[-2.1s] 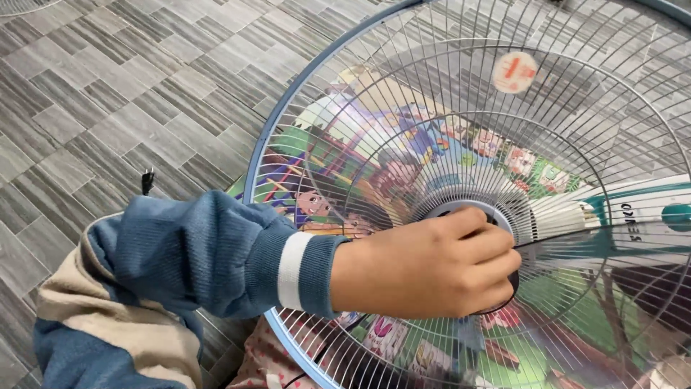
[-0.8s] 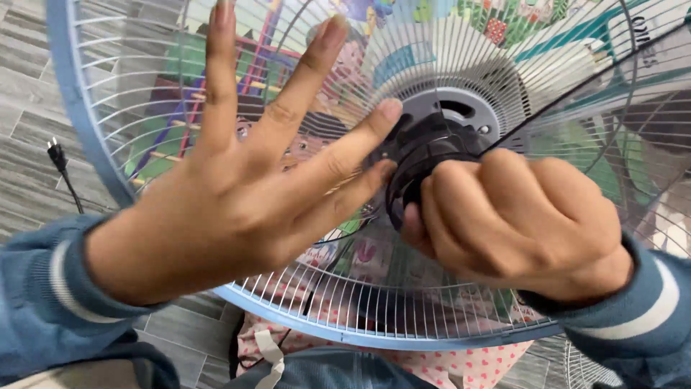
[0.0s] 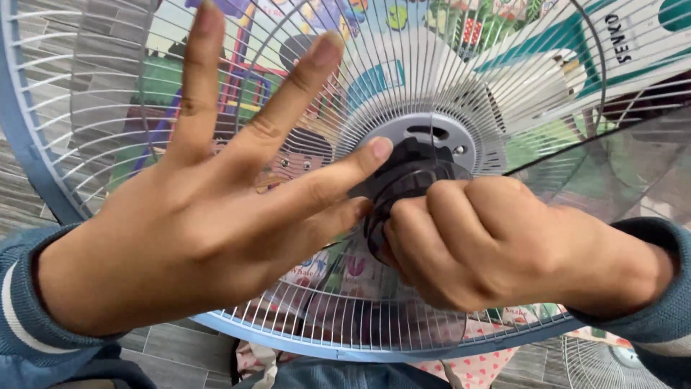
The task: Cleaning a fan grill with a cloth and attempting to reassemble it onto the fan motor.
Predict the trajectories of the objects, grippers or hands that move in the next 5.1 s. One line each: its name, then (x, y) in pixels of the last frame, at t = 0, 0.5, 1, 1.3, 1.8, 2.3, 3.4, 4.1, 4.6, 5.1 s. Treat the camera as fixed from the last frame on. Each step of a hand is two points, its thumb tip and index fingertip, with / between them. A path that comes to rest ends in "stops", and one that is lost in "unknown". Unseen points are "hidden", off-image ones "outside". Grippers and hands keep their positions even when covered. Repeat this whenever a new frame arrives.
translucent dark fan blade: (419, 197) (427, 198) (426, 191) (398, 180) (397, 181) (377, 164) (440, 164) (417, 183) (444, 202) (392, 203)
black blade cap knob: (416, 225) (423, 224) (429, 205) (404, 203) (401, 205) (383, 196) (395, 188) (401, 214) (403, 223) (399, 222)
left hand: (354, 206)/(370, 175) (348, 215)/(369, 198) (338, 266)/(356, 202) (409, 171)/(407, 175) (432, 177)/(396, 203) (445, 185)/(399, 186) (481, 196)/(387, 176) (255, 93)/(325, 84) (433, 108)/(457, 95) (540, 133)/(531, 163)
right hand: (405, 193)/(452, 215) (399, 190)/(450, 214) (439, 238)/(509, 237) (433, 255)/(466, 265) (438, 273)/(438, 287) (386, 312)/(413, 288) (505, 150)/(589, 98) (380, 190)/(448, 209) (394, 230)/(399, 216) (375, 254)/(382, 212)

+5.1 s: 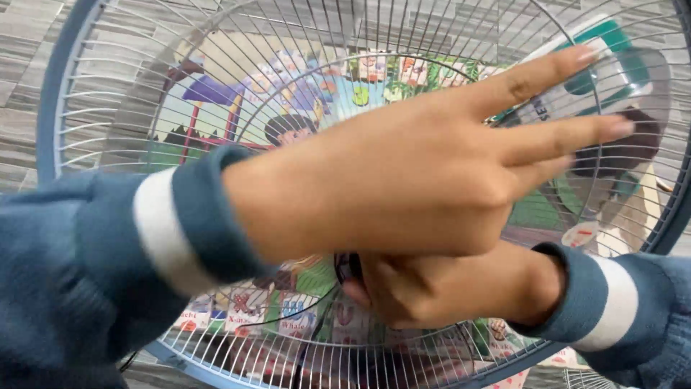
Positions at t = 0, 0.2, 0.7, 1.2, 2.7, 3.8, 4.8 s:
translucent dark fan blade: (373, 240) (375, 212) (376, 229) (381, 224) (392, 227) (395, 235) (374, 229)
left hand: (471, 182)/(470, 203) (381, 239)/(409, 234) (265, 243)/(293, 227) (267, 195)/(267, 182) (294, 195)/(303, 188) (285, 217)/(299, 214) (358, 230)/(374, 245)
right hand: (363, 284)/(366, 249) (382, 245)/(352, 227) (352, 253)/(384, 244) (385, 237)/(396, 241) (380, 224)/(417, 235) (403, 247)/(413, 255) (454, 223)/(512, 206)

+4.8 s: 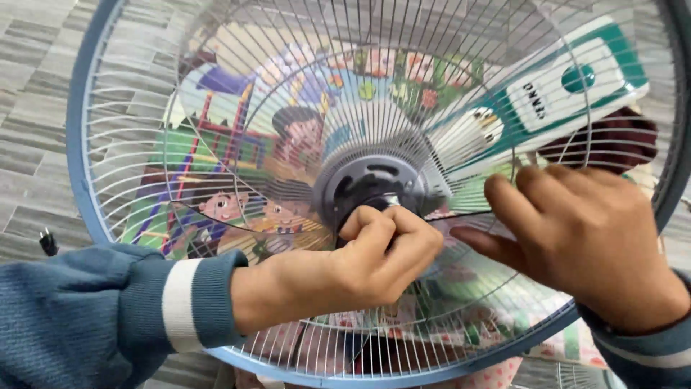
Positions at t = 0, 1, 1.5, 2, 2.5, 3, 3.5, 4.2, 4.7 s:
translucent dark fan blade: (376, 218) (374, 213) (371, 221) (373, 223) (381, 219) (398, 206) (399, 220) (399, 208) (403, 192)
black blade cap knob: (380, 232) (374, 231) (375, 232) (384, 233) (395, 226) (403, 221) (400, 244) (400, 230) (400, 230)
left hand: (360, 214)/(376, 230) (403, 238)/(349, 252) (393, 245)/(351, 247) (382, 251)/(358, 241) (364, 245)/(361, 231) (345, 264)/(338, 195) (350, 272)/(342, 196) (315, 135)/(339, 90) (370, 152)/(467, 157)
right hand: (457, 214)/(515, 197) (447, 237)/(496, 195) (443, 259)/(467, 218) (450, 267)/(485, 217) (530, 270)/(563, 226) (381, 223)/(422, 202) (378, 241)/(411, 220) (438, 244)/(451, 225) (442, 211)/(427, 196)

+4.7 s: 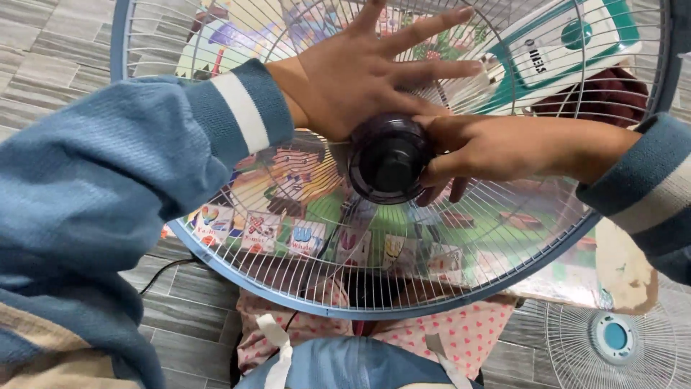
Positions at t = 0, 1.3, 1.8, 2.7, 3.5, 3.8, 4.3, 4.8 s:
translucent dark fan blade: (391, 157) (376, 170) (379, 175) (382, 162) (385, 165) (380, 175) (368, 173) (356, 181)
black blade cap knob: (392, 168) (392, 168) (380, 179) (411, 141) (400, 148) (383, 175) (368, 176) (364, 194)
left hand: (359, 119)/(452, 119) (302, 162)/(299, 114) (303, 188)/(322, 169) (304, 177)/(332, 165) (311, 178)/(339, 169) (310, 181)/(328, 160) (383, 198)/(332, 166) (394, 196)/(344, 193)
right hand: (428, 173)/(415, 162) (383, 198)/(425, 152) (378, 159)/(382, 154) (396, 137)/(398, 152) (393, 140)/(414, 168) (360, 233)/(398, 179) (430, 224)/(457, 223) (419, 241)/(452, 240)

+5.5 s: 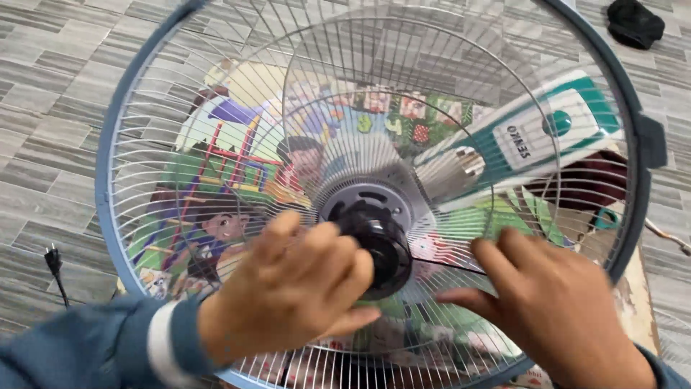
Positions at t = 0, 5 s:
translucent dark fan blade: (367, 246) (388, 234)
black blade cap knob: (373, 263) (388, 225)
maroon cloth: (583, 180) (418, 260)
right hand: (440, 296)/(481, 259) (426, 291)/(433, 238)

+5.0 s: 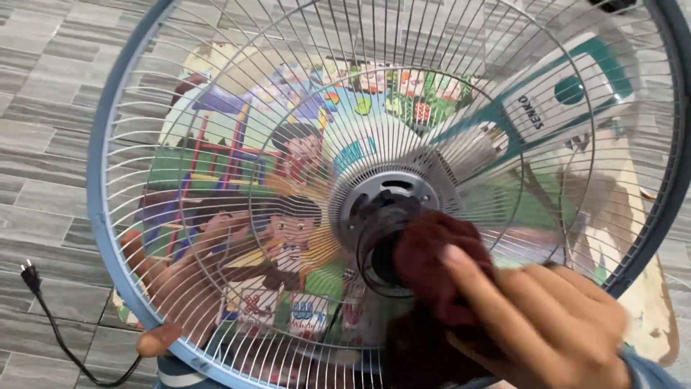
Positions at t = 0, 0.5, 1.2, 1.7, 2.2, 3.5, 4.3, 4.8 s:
translucent dark fan blade: (397, 243) (407, 233) (407, 233) (412, 220) (411, 228) (400, 215) (403, 228) (392, 236)
black blade cap knob: (397, 260) (397, 260) (397, 260) (414, 227) (411, 237) (405, 241) (406, 247) (397, 249)
maroon cloth: (443, 281) (510, 233) (574, 188) stops

